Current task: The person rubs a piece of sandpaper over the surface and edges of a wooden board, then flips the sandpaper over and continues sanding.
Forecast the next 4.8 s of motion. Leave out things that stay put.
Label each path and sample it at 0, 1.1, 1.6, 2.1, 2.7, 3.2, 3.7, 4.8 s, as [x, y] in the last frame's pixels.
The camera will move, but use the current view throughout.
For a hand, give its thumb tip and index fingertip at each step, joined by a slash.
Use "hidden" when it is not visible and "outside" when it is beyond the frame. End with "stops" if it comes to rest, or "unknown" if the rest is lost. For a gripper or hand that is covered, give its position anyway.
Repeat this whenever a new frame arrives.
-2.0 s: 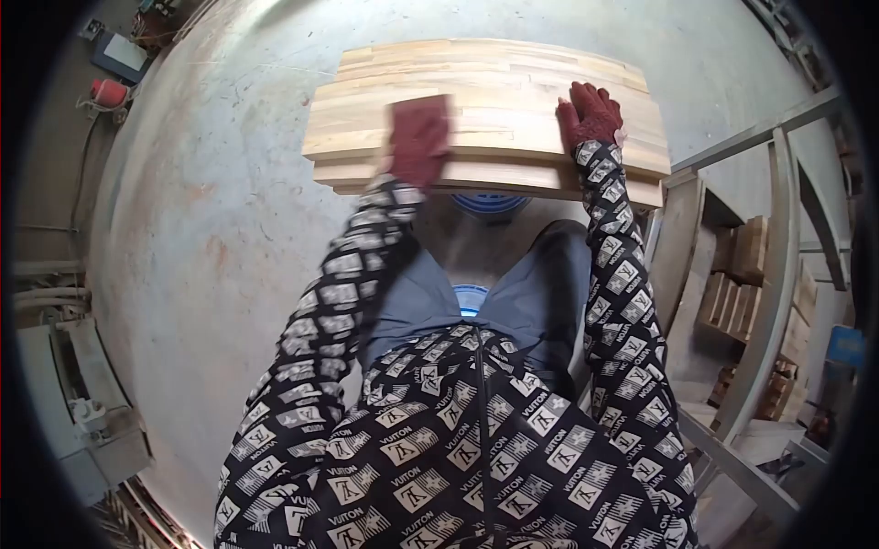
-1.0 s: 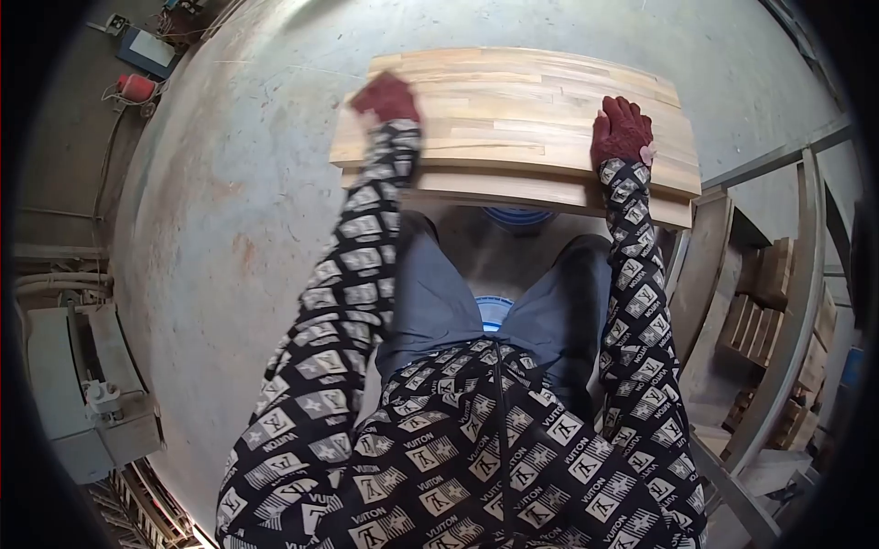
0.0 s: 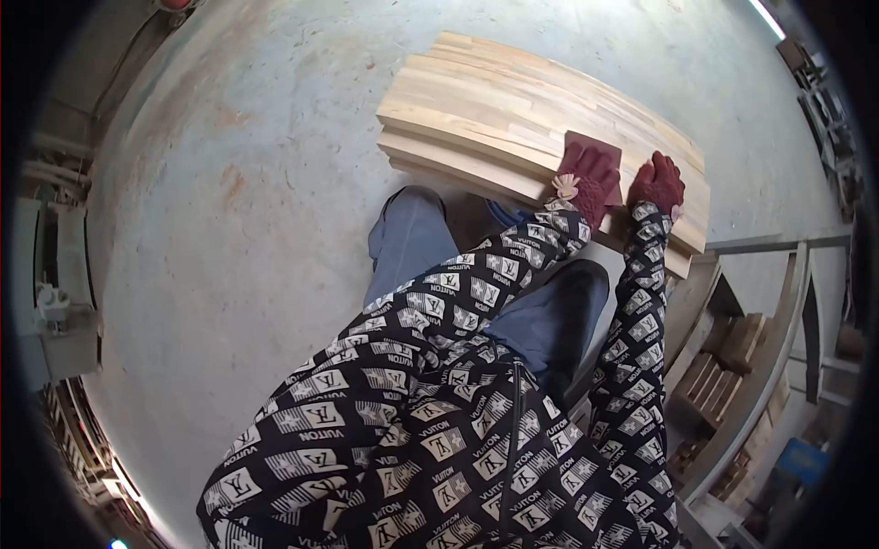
dark red sandpaper: [591, 161] [423, 84] [600, 134] [477, 71] [427, 68] [538, 111] [565, 136] [495, 124]
left hand: [605, 203]/[617, 171] [452, 100]/[451, 80] [608, 157]/[612, 138] [492, 88]/[490, 68] [459, 68]/[455, 68] [552, 130]/[560, 114] [558, 142]/[563, 123] [508, 145]/[514, 122]

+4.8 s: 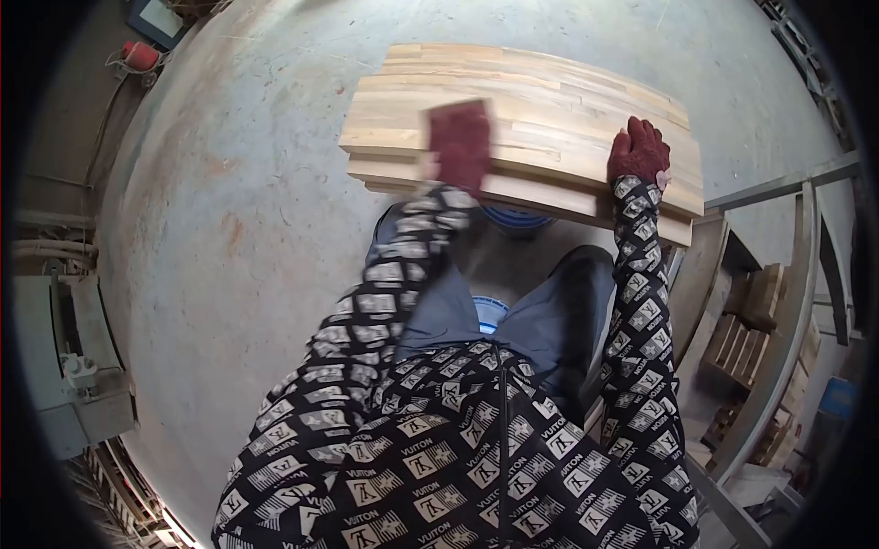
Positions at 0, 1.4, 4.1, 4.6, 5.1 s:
dark red sandpaper: [457, 128] [519, 136] [366, 119] [466, 136] [526, 146]
left hand: [475, 145]/[476, 120] [530, 153]/[534, 127] [398, 126]/[393, 104] [486, 161]/[488, 135] [530, 166]/[533, 133]

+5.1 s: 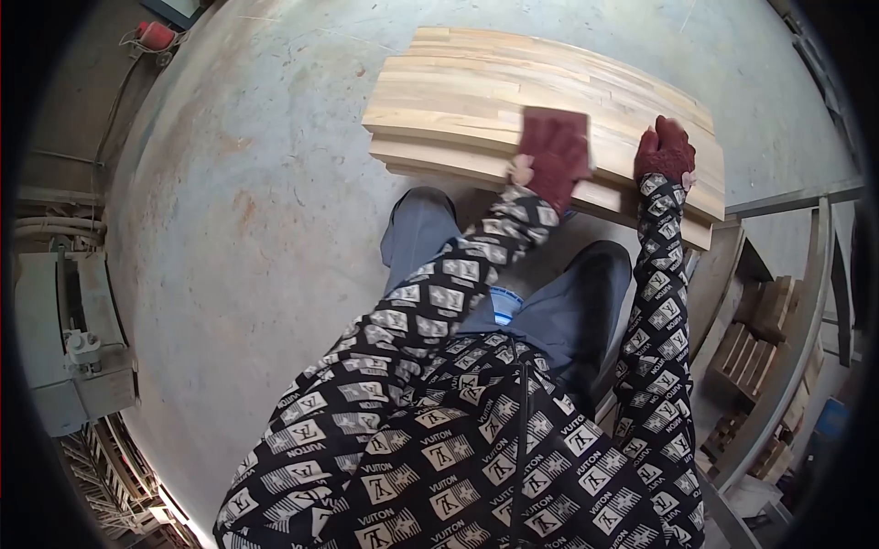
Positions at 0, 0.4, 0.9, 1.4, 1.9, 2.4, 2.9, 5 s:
dark red sandpaper: [555, 136] [400, 102] [565, 139] [445, 66] [443, 63] [605, 121] [423, 69] [391, 103]
left hand: [558, 157]/[562, 124] [432, 120]/[433, 99] [576, 175]/[585, 145] [469, 76]/[458, 62] [472, 71]/[472, 58] [623, 155]/[625, 131] [419, 76]/[423, 60] [426, 116]/[421, 96]

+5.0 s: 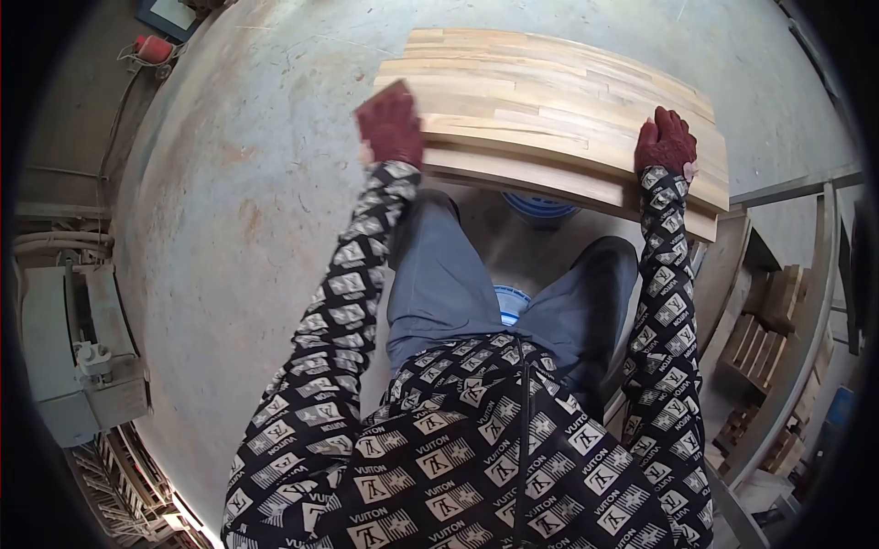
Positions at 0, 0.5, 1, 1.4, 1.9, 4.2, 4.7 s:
dark red sandpaper: [387, 107] [573, 138] [475, 90] [474, 97] [589, 104] [564, 140] [404, 101]
left hand: [423, 118]/[417, 99] [581, 179]/[593, 147] [505, 104]/[494, 81] [497, 116]/[498, 91] [614, 130]/[609, 99] [583, 167]/[584, 135] [442, 104]/[429, 87]

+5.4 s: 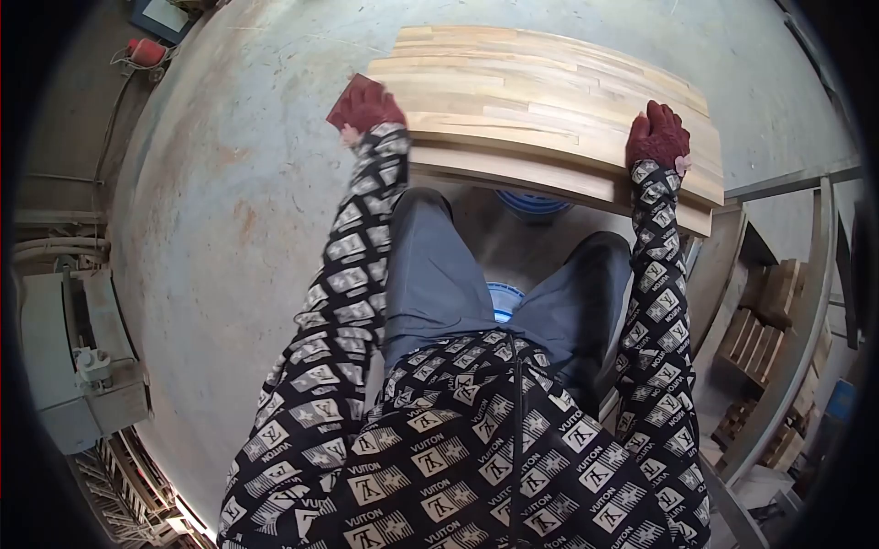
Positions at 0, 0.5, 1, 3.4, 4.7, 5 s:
dark red sandpaper: [358, 104] [497, 99] [538, 84] [553, 128] [418, 83] [578, 124]
left hand: [394, 97]/[383, 82] [518, 122]/[518, 94] [554, 105]/[547, 82] [571, 164]/[577, 130] [451, 90]/[435, 70] [601, 149]/[605, 121]
right hand: [644, 116]/[653, 105] [643, 116]/[652, 104] [644, 116]/[653, 104] [640, 116]/[650, 102] [640, 116]/[652, 105] [616, 128]/[623, 107]

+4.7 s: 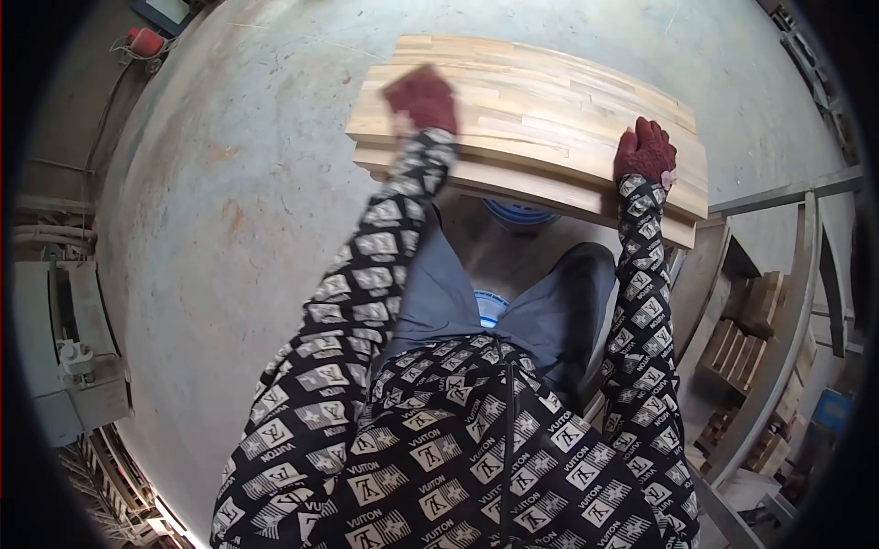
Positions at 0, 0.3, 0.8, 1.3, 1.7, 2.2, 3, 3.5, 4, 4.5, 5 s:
dark red sandpaper: [416, 91] [570, 138] [603, 140] [553, 135] [578, 140] [457, 129] [476, 126] [607, 135] [651, 135] [491, 87] [610, 121]
left hand: [448, 99]/[433, 79] [591, 163]/[596, 136] [590, 206]/[602, 153] [411, 84]/[395, 69] stops
right hand: [630, 132]/[642, 122] [606, 143]/[614, 123] [618, 161]/[610, 145] [534, 164]/[532, 132] [565, 160]/[562, 135] [443, 158]/[450, 129] [456, 157]/[469, 126] [587, 140]/[595, 130] [630, 135]/[638, 121] [486, 102]/[485, 85] [592, 137]/[595, 113]

